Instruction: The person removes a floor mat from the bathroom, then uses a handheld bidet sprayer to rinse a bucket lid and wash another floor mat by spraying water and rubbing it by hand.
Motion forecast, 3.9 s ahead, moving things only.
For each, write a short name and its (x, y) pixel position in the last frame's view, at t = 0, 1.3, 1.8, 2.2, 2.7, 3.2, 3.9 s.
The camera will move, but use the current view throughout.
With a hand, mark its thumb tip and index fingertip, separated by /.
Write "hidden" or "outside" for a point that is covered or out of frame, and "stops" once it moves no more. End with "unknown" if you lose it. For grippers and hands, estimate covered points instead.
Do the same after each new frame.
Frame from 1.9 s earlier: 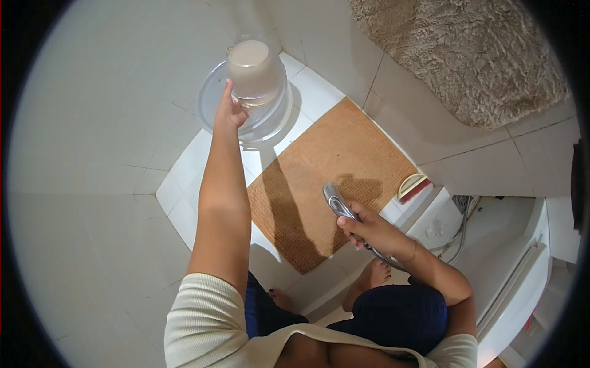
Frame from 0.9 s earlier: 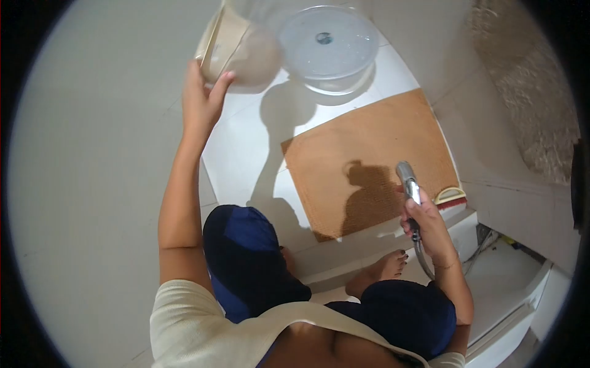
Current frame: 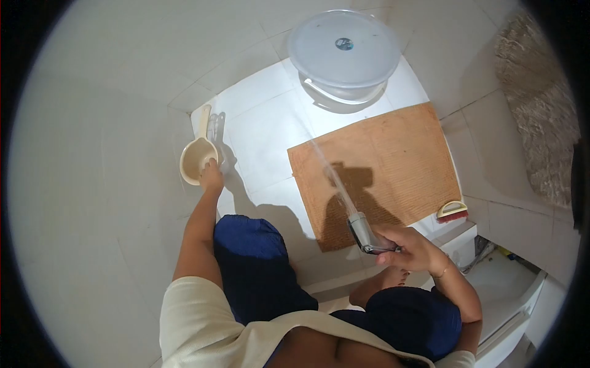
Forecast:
cream plastic water dipper: (199, 158) (224, 165) stops
translucent bucket with white handle: (344, 70) (344, 70) (349, 67) (367, 68) (361, 75) (377, 78) (362, 105)
round translucent lid with sticker: (344, 46) (344, 46) (349, 48) (375, 48) (385, 62) (397, 72) (363, 84)
orange-brown textured floor mat: (373, 173) (375, 191) (363, 202) stops
chrome handheld bidet sprayer: (371, 239) (437, 200) (433, 198) (441, 205) (440, 212) (442, 212) (421, 236)
left hand: (219, 172)/(213, 164) (357, 206)/(366, 202) (308, 69)/(312, 78) (335, 46)/(326, 48) (363, 50)/(353, 50) (368, 61)/(360, 60) (286, 77)/(275, 80)
right hand: (378, 263)/(368, 230) (439, 214)/(426, 201) (430, 215)/(420, 199) (439, 223)/(428, 205) (439, 229)/(429, 210) (441, 230)/(430, 226) (424, 266)/(424, 226)

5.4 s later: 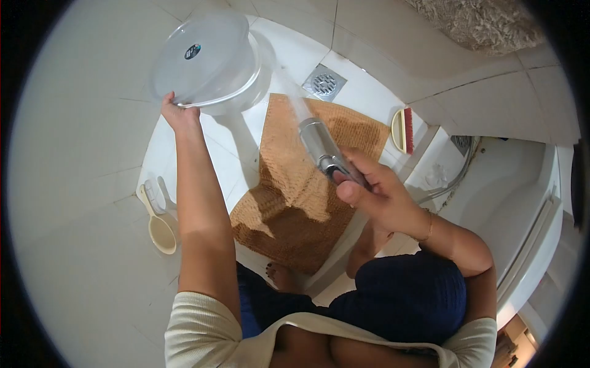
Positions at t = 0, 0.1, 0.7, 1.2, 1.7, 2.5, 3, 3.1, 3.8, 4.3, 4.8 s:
translucent bucket with white handle: (218, 71) (215, 70) (226, 83) stops
round translucent lid with sticker: (196, 53) (194, 54) (214, 69) stops
orange-brown textured floor mat: (301, 179) (301, 179) (302, 181) (291, 153) (205, 139) (180, 147) (149, 183) (151, 190) (175, 159) (173, 177) (176, 174)
chrome handheld bidet sprayer: (329, 156) (338, 144) (321, 115) (382, 74) (375, 50) (311, 150) (302, 192) (303, 205) (321, 128) (353, 55) (344, 73)
left hand: (172, 90)/(175, 85) (170, 88)/(175, 82) (277, 184)/(264, 188) (250, 153)/(247, 144) (120, 143)/(118, 127) (61, 194)/(58, 188) (67, 196)/(67, 197) (66, 203)/(67, 204) (66, 196)/(66, 194) (67, 192)/(66, 191) (74, 210)/(70, 205)
right hand: (338, 194)/(326, 152) (351, 174)/(334, 143) (331, 148)/(326, 120) (395, 82)/(366, 76) outside/(338, 17) (334, 171)/(322, 167) (304, 206)/(309, 197) (307, 215)/(313, 206) (331, 142)/(324, 134) (304, 3)/(305, 23) (285, 18)/(288, 45)

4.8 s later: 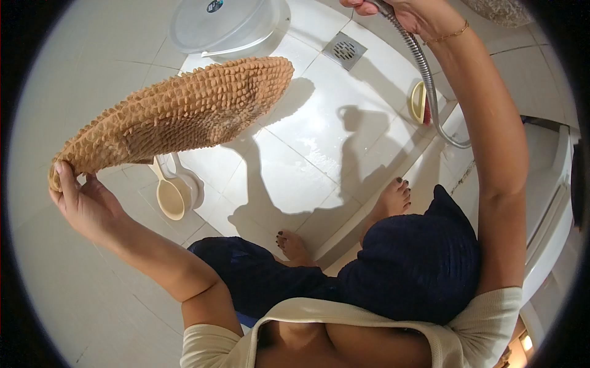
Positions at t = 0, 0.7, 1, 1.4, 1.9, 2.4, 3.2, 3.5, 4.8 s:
translucent bucket with white handle: (232, 27) (232, 27) (232, 27) (232, 27) (232, 27) (232, 27) (205, 12) (221, 39) (223, 51)
round translucent lid with sticker: (217, 12) (217, 12) (217, 12) (217, 12) (217, 12) (217, 12) (189, 2) (208, 26) (205, 35)
orange-brown textured floor mat: (180, 112) (178, 123) (181, 117) (176, 122) (178, 123) (202, 116) (307, 127) stops
chrome handheld bidet sprayer: (381, 6) outside (389, 8) (412, 4) (384, 4) outside (319, 60) (306, 75) (287, 71)
left hand: (60, 167)/(58, 163) (60, 155)/(58, 152) (60, 168)/(58, 165) (56, 157)/(55, 154) (65, 168)/(64, 163) (103, 143)/(102, 136) (230, 31)/(227, 23) (268, 60)/(269, 43) (239, 31)/(219, 22)
right hand: outside outside outside outside outside outside/(367, 12) (360, 99)/(330, 59) (337, 104)/(314, 68) (309, 90)/(297, 65)

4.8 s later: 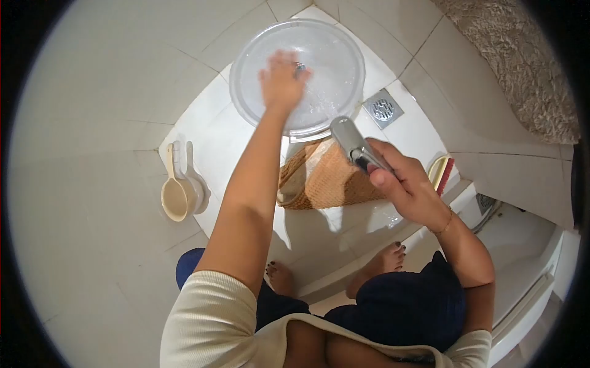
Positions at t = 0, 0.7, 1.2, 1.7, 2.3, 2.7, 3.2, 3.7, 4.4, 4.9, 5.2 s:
chrome handheld bidet sprayer: (358, 149) (374, 146) (381, 150) (403, 152) (378, 174) (408, 172) (431, 137) (380, 146) (360, 103) (365, 91) (381, 96)
left hand: (307, 71)/(291, 54) (264, 136)/(255, 118) (278, 108)/(246, 95) (324, 42)/(299, 31) (295, 91)/(277, 74) (317, 60)/(289, 45) (388, 66)/(372, 42) (355, 95)/(345, 68) (362, 74)/(358, 52) (354, 48)/(342, 28) (268, 68)/(249, 51)
right hand: (373, 175)/(364, 143) (386, 172)/(376, 148) (394, 177)/(382, 151) (416, 174)/(402, 150) (392, 205)/(385, 167) (422, 207)/(412, 167) (440, 170)/(432, 138) (395, 174)/(383, 150) (371, 120)/(362, 101) (376, 109)/(366, 97) (390, 111)/(378, 102)

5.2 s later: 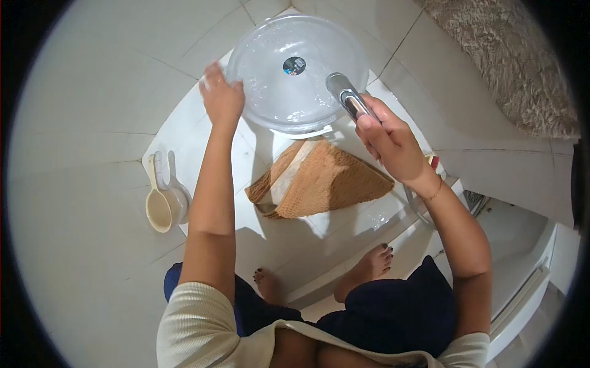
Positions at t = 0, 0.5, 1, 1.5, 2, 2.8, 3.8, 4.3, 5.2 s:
translucent bucket with white handle: (299, 85) (299, 85) (299, 85) (299, 85) (272, 54) stops
round translucent lid with sticker: (296, 68) (299, 67) (264, 80) (257, 53) (258, 36) (260, 43) stops
orange-brown textured floor mat: (318, 181) (318, 181) (318, 181) (318, 181) (318, 181) (308, 129) (298, 135) (305, 133) (312, 143)
chrome handheld bidet sprayer: (351, 100) (369, 110) (387, 117) (410, 120) (401, 131) (351, 164) (351, 170) (343, 183) (392, 195)
left hand: (241, 75)/(221, 58) (249, 56)/(243, 59) (237, 75)/(227, 78) (208, 64)/(200, 65) (226, 56)/(230, 55) (293, 94)/(287, 90) (289, 150)/(270, 136) (301, 145)/(293, 138) (342, 167)/(351, 143)
right hand: (360, 117)/(349, 106) (378, 130)/(364, 112) (394, 140)/(378, 121) (417, 139)/(399, 118) (415, 144)/(393, 131) (360, 181)/(351, 165) (360, 192)/(352, 171) (353, 206)/(342, 183) (399, 203)/(392, 195)

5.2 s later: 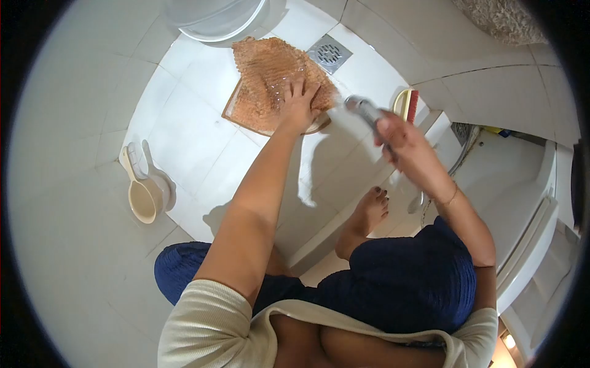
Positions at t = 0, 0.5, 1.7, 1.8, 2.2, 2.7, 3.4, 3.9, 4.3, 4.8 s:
orange-brown textured floor mat: (275, 86) (284, 81) (282, 97) (285, 98) (295, 97) hidden (271, 76) (270, 82) (281, 96) (287, 95)
chrome handheld bidet sprayer: (369, 116) (371, 96) (328, 109) (354, 92) (354, 96) (428, 58) (332, 119) (361, 98) (351, 105) (355, 101)
left hand: (315, 111)/(319, 84) (315, 89)/(313, 80) (298, 75)/(299, 68) (297, 77)/(299, 60) (295, 62)/(290, 61) outside (277, 86)/(272, 73) (300, 109)/(300, 102) (301, 115)/(303, 113) (258, 86)/(248, 75)
right hand: (378, 120)/(369, 119) (386, 104)/(372, 101) (350, 124)/(339, 107) (366, 106)/(356, 103) (376, 106)/(362, 98) (465, 93)/(423, 58) (356, 121)/(343, 112) (383, 102)/(365, 98) (380, 107)/(360, 100) (377, 111)/(360, 101)

